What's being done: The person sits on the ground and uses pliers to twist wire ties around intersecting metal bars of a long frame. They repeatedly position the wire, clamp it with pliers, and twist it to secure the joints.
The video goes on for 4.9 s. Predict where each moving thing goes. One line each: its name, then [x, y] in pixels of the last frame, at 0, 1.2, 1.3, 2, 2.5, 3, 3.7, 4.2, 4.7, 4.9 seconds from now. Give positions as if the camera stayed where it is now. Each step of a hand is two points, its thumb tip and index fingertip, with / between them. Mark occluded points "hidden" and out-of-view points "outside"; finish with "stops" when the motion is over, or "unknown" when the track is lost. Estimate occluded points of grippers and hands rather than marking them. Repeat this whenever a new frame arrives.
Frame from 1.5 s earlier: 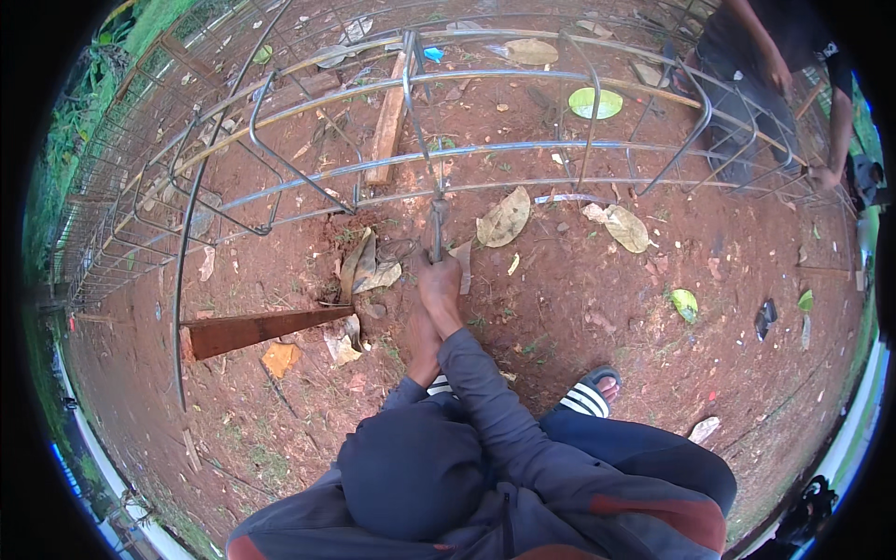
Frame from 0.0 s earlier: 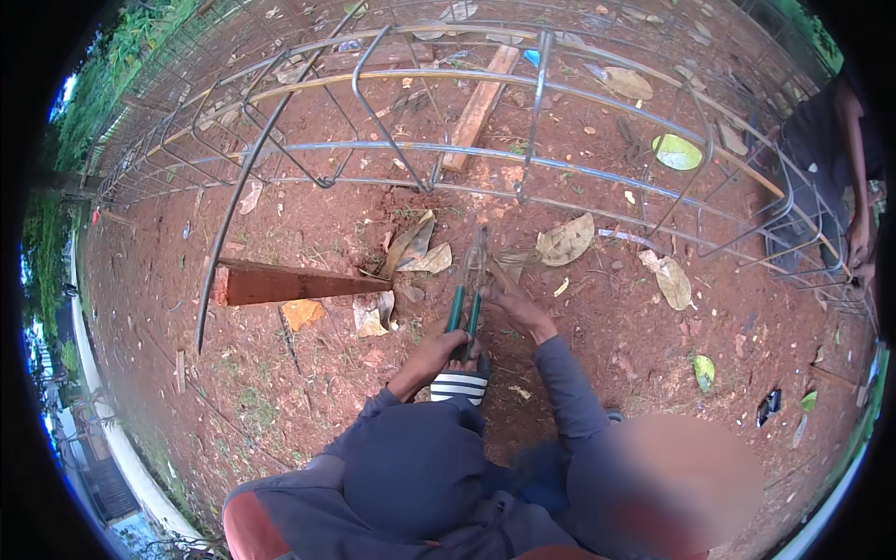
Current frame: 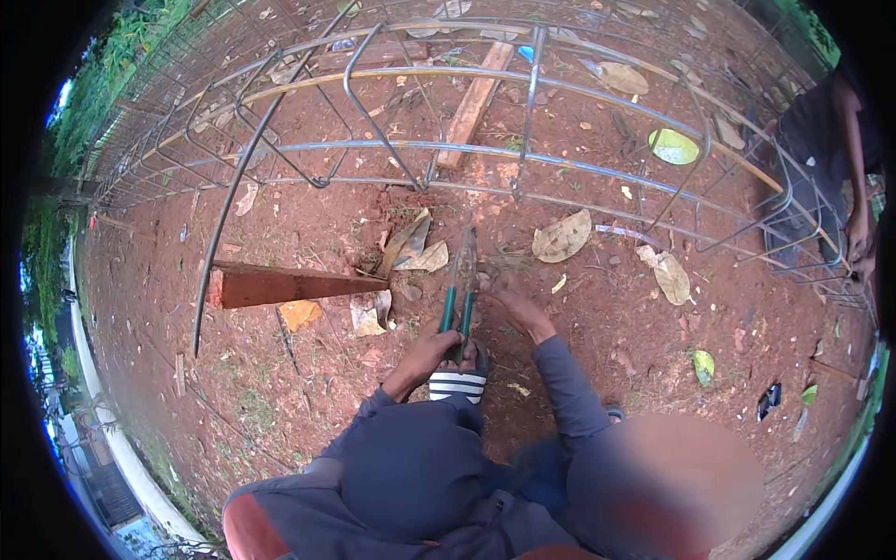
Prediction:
green-handled pliers: [461, 280] [415, 312] stops
coil of thin tie wire: [505, 262] [443, 257] [454, 260] [423, 264] [457, 246] [422, 246] hidden hidden hidden [330, 33]
left hand: [460, 332]/[466, 323] [436, 235]/[458, 231] [452, 241]/[470, 240] [423, 234]/[426, 229] [460, 271]/[461, 245] [421, 274]/[425, 231] [393, 168]/[392, 142] [385, 149]/[381, 136] [321, 46]/[313, 29] [359, 28]/[347, 13]
right hand: [479, 276]/[469, 264] [480, 276]/[471, 246] [469, 255]/[470, 222] [515, 198]/[514, 199] [481, 194]/[485, 196] [441, 144]/[444, 146] [405, 47]/[416, 32] [380, 40]/[389, 34] [381, 59]/[379, 47] [373, 60]/[367, 44]

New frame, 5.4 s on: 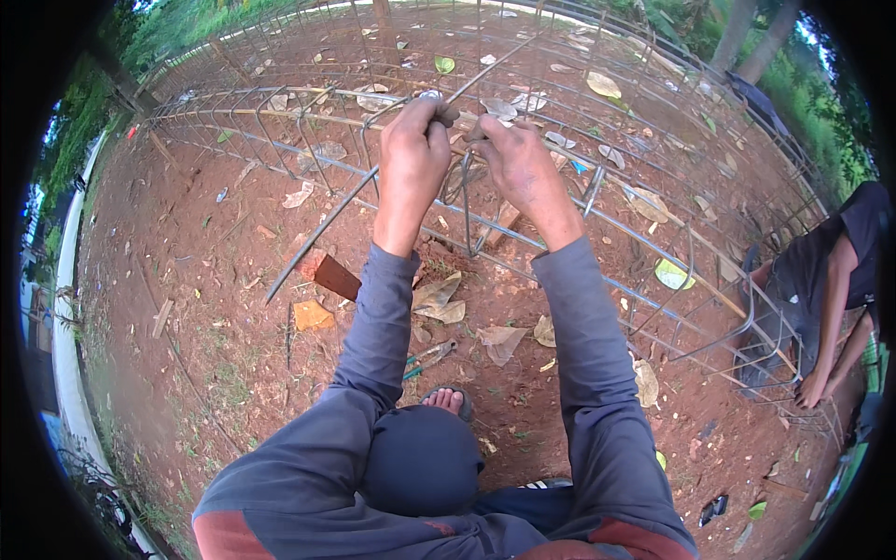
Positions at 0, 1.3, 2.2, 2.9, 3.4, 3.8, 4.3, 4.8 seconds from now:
green-handled pliers: [426, 360] [426, 360] [426, 360] [426, 360] [423, 364] [376, 374] [431, 314] [415, 252]
coil of thin tie wire: [448, 118] [443, 221] [503, 225] [493, 232] [468, 222] [463, 231] [461, 229] [465, 238]
left hand: [434, 131]/[442, 118] [425, 228]/[445, 181] [483, 244]/[471, 194] [404, 377]/[408, 356] [408, 378]/[407, 361] [366, 414]/[364, 401] [417, 363]/[440, 351] [398, 288]/[458, 218]
right hand: [476, 144]/[479, 132] [485, 170]/[481, 156] [494, 184]/[478, 171] [481, 181]/[473, 169] [482, 183]/[456, 178] [464, 202]/[451, 200] [462, 201]/[446, 199] [461, 229]/[447, 196]

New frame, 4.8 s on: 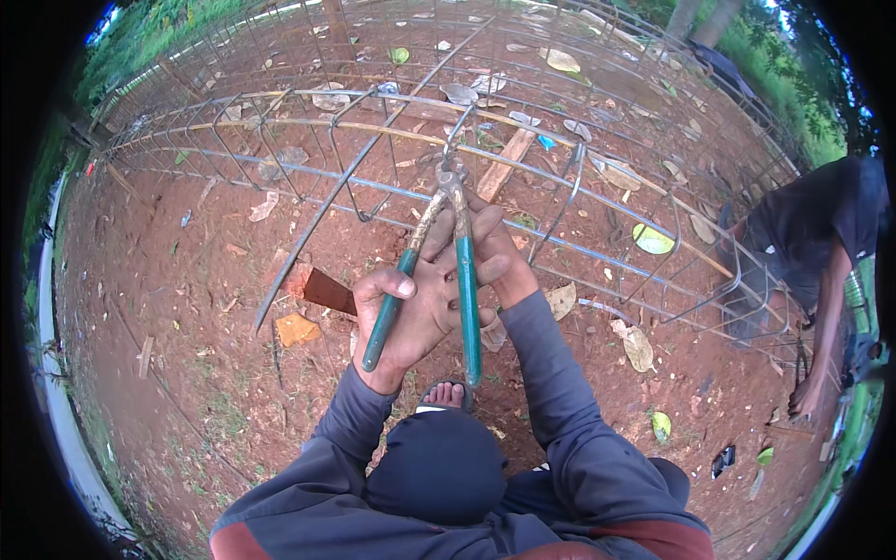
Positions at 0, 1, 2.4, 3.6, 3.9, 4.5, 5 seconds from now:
green-handled pliers: [437, 252] [421, 28] [417, 225] [395, 217] [420, 235] [404, 265] [519, 316]
coil of thin tie wire: [457, 228] [467, 247] [470, 217] hidden hidden [413, 174] [609, 227]
left hand: [402, 289]/[455, 208] [384, 220]/[405, 211] [394, 304]/[381, 292] [367, 289]/[336, 252] [403, 289]/[410, 303] [408, 302]/[397, 318] [499, 356]/[491, 380]
right hand: [452, 220]/[432, 187] [451, 220]/[439, 228] [417, 184]/[400, 202] [377, 187]/[365, 205] [437, 210]/[379, 198] [425, 183]/[435, 153] [652, 192]/[615, 202]

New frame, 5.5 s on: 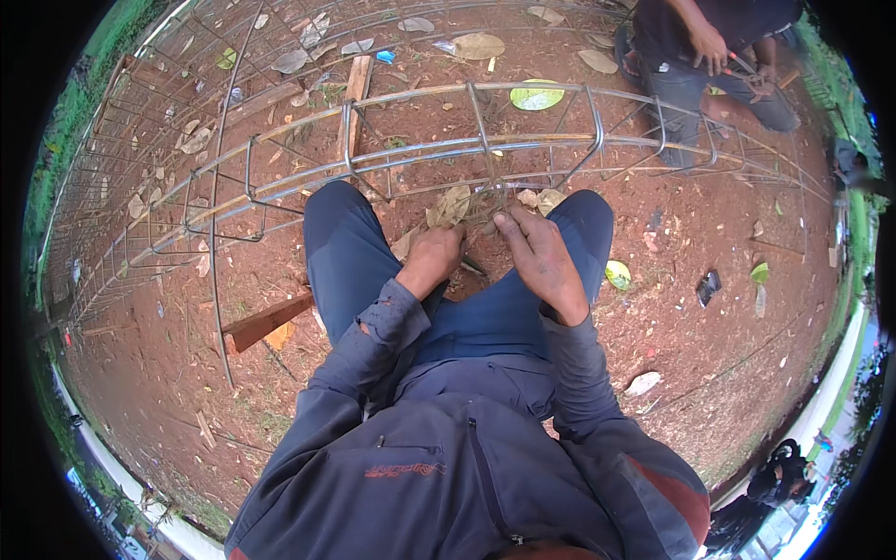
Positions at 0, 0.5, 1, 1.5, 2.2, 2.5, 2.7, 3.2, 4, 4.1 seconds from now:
green-handled pliers: [469, 266] [445, 250] stops
coil of thin tie wire: [489, 206] [441, 237] [390, 246] hidden hidden hidden [320, 145] [309, 181] [346, 190] [346, 191]
left hand: [460, 241]/[453, 235] [426, 254]/[432, 212] [395, 240]/[410, 242] [374, 184]/[388, 190] [366, 198]/[368, 194] [333, 172]/[334, 157] [328, 143]/[329, 134] [302, 193]/[314, 176] [353, 177]/[354, 174] [354, 179]/[350, 173]
right hand: [497, 218]/[500, 229] [458, 241]/[461, 240] [406, 178]/[392, 156] [361, 134]/[366, 125] [357, 134]/[363, 124] [359, 158]/[355, 150] [357, 167]/[351, 161] [364, 156]/[352, 146] stops

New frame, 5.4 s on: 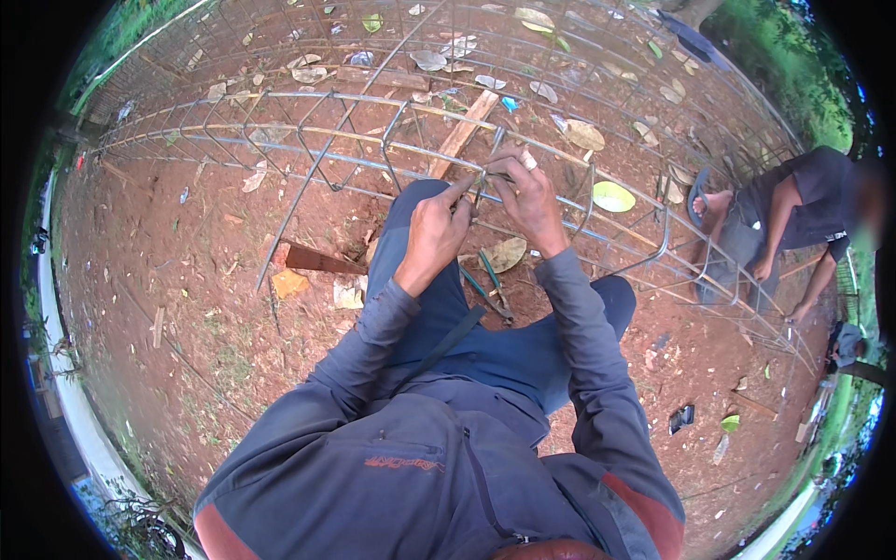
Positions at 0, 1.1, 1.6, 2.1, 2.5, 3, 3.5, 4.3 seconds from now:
green-handled pliers: [489, 290] [489, 290] [489, 290] [489, 290] [480, 291] [493, 281] [508, 270] [483, 288]
left hand: [465, 201]/[468, 178] [484, 165]/[474, 162] [474, 197]/[477, 180] [469, 178]/[461, 173] [471, 200]/[455, 169] [409, 245]/[404, 236] [446, 263]/[441, 261] [489, 330]/[495, 321]
right hand: [494, 176]/[493, 168] [481, 174]/[492, 161] [481, 169]/[477, 156] [492, 180]/[494, 167] [477, 284]/[479, 266] [500, 279]/[512, 264] [520, 280]/[516, 260] [546, 237]/[541, 199]

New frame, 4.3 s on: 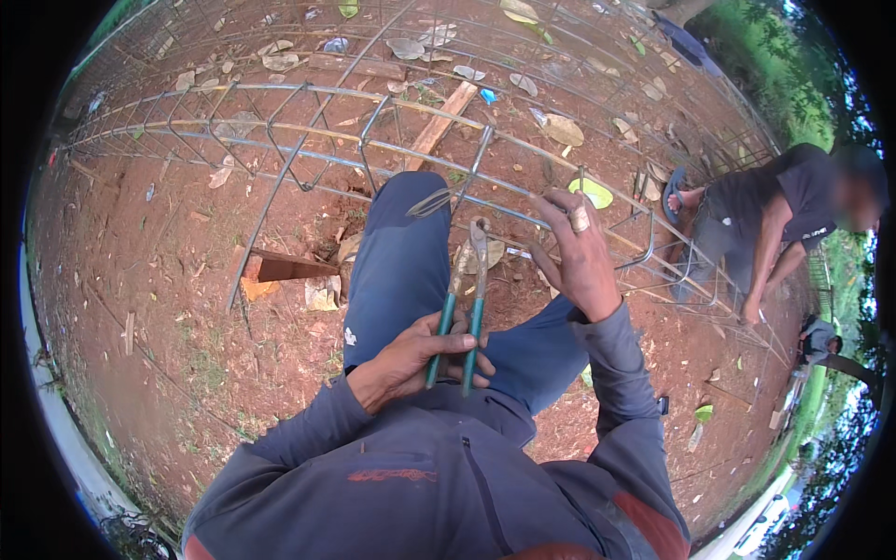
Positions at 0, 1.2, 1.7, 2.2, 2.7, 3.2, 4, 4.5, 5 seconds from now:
green-handled pliers: [465, 297] [447, 241] [432, 242] [422, 238] [428, 250] [440, 248] [415, 240] [424, 251] [434, 249]
coil of thin tie wire: [431, 203] [431, 203] [431, 203] [431, 203] [431, 203] [431, 203] [431, 203] [434, 191] [436, 179]
left hand: [474, 342]/[478, 331] [395, 286]/[473, 255] [415, 265]/[439, 247] [410, 283]/[407, 253] [416, 261]/[422, 281] [425, 255]/[428, 266] [387, 241]/[395, 258] [395, 243]/[411, 257] [394, 264]/[422, 244]
right hand: [531, 243]/[527, 205] [531, 207]/[526, 187] [526, 204]/[521, 183] [525, 203]/[514, 180] [528, 201]/[516, 177] [532, 203]/[517, 175] [517, 198]/[507, 169] [439, 181]/[450, 144] [447, 159]/[447, 147]

